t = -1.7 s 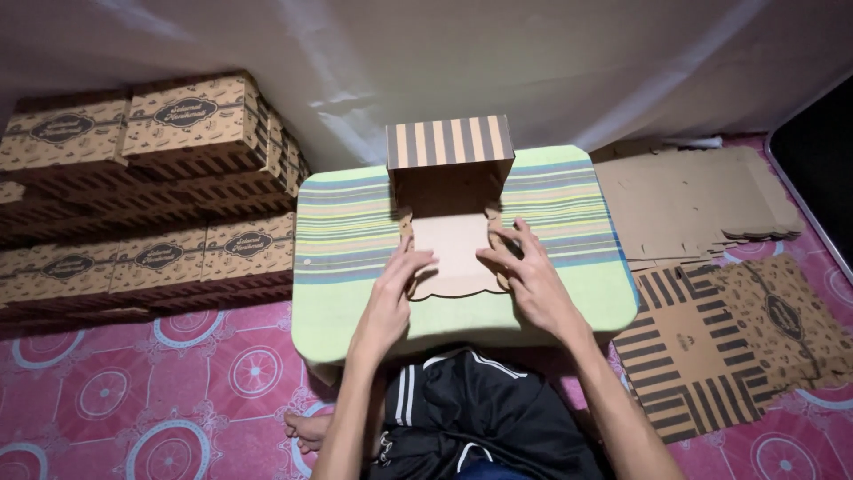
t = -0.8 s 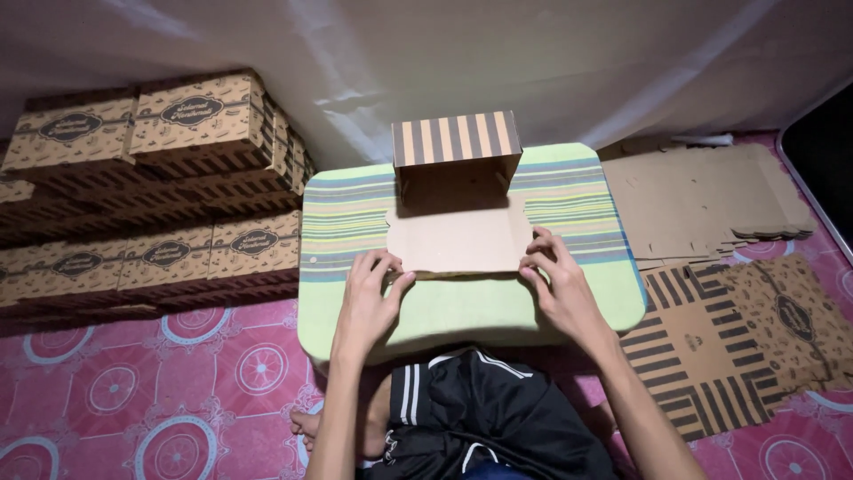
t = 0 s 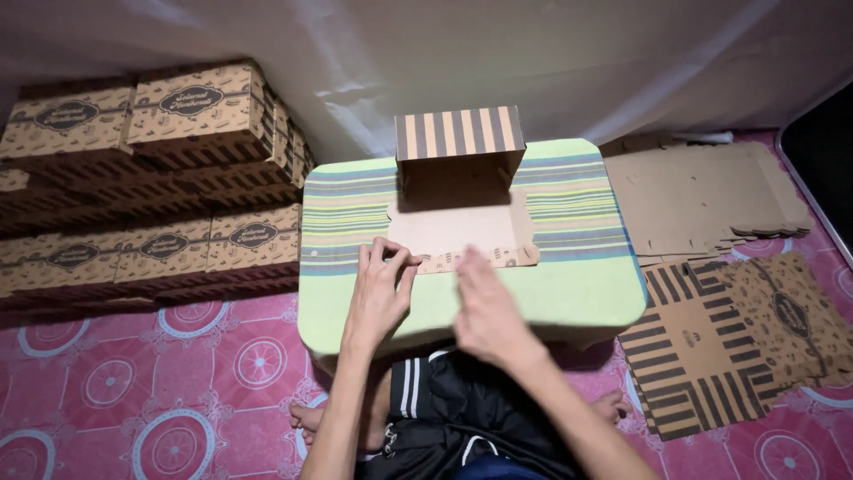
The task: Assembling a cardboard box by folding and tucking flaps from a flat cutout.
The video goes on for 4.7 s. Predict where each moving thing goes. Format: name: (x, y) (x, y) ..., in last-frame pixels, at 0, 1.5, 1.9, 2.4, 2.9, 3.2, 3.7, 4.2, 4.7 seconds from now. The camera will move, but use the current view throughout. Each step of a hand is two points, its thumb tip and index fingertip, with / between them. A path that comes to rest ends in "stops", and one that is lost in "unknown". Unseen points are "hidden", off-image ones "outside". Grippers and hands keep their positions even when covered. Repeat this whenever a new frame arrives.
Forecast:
left hand: (413, 268)/(416, 269) (440, 291)/(431, 270) (443, 290)/(429, 267) (513, 284)/(505, 260) (432, 280)/(434, 260) (428, 281)/(433, 259) (390, 278)/(403, 277) (402, 269)/(419, 256) (400, 266)/(411, 250)
right hand: (469, 313)/(458, 271) (439, 304)/(430, 266) (518, 295)/(500, 258) (523, 297)/(502, 256) (471, 306)/(458, 265) (475, 297)/(452, 260) (535, 259)/(523, 262) (527, 256)/(514, 255) (532, 250)/(511, 247)

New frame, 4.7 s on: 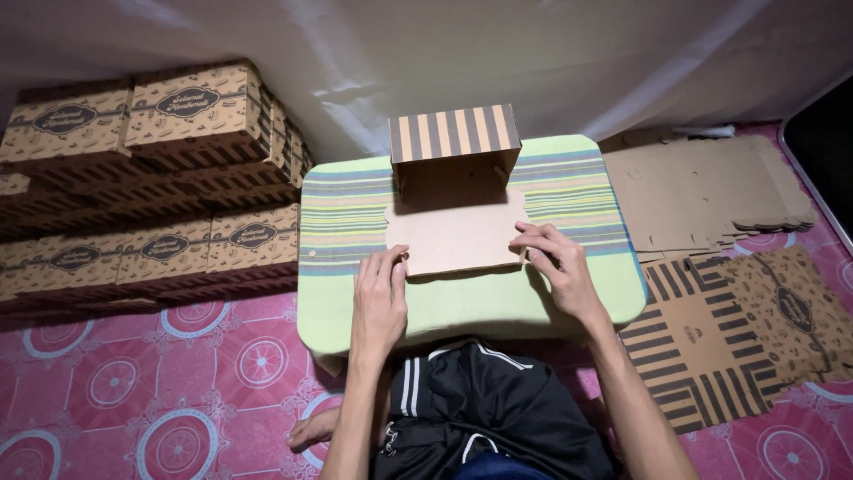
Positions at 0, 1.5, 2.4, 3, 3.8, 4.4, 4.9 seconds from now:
left hand: (398, 265)/(408, 249) (400, 264)/(395, 233) (405, 264)/(390, 234) (409, 262)/(393, 236) (405, 265)/(406, 259) (408, 265)/(413, 275) (453, 270)/(460, 259)
right hand: (529, 248)/(508, 245) (411, 275)/(405, 264) (410, 272)/(403, 263) (415, 271)/(404, 261) (417, 259)/(424, 270) (535, 252)/(530, 251) (524, 245)/(517, 243)

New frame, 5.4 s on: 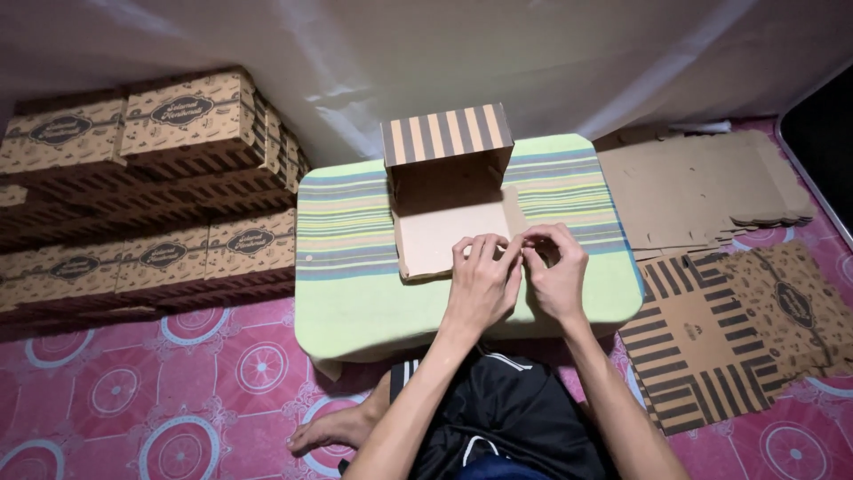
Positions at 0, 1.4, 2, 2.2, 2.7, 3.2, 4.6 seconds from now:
patterned brown cardboard box with striped sides: (450, 193) (445, 190) (445, 192) (445, 192) (448, 190) (448, 193) (479, 182)
left hand: (517, 262)/(523, 241) (511, 258)/(509, 248) (511, 258)/(516, 248) (512, 258)/(515, 248) (512, 246)/(506, 235) (503, 251)/(499, 221) (484, 269)/(456, 231)

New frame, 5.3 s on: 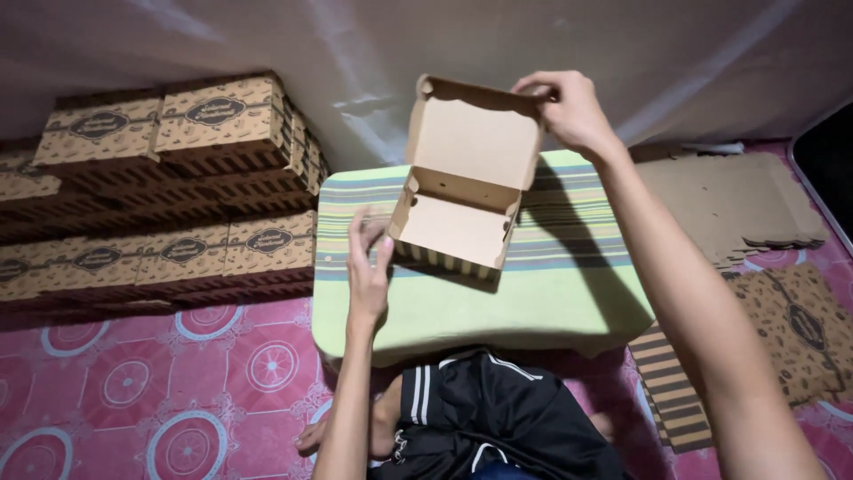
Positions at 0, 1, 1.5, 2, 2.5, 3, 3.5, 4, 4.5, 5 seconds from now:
patterned brown cardboard box with striped sides: (465, 184) (464, 217) (460, 219) (462, 217) (458, 220) (463, 218) (459, 223) (441, 215) (195, 215) outside
left hand: (387, 239)/(367, 207) (410, 252)/(398, 223) (409, 258)/(395, 223) (409, 268)/(411, 238) (394, 275)/(406, 238) (450, 196)/(426, 167) (397, 207)/(397, 185) (498, 264)/(460, 237) (250, 252)/(213, 248) outside
right hand: (552, 112)/(513, 96) (540, 176)/(524, 162) (528, 251)/(513, 226) (526, 255)/(514, 237) (509, 241)/(510, 221) (475, 205)/(494, 164) (497, 220)/(491, 176) (506, 218)/(492, 181) (458, 228)/(454, 210) (455, 245)/(451, 234)

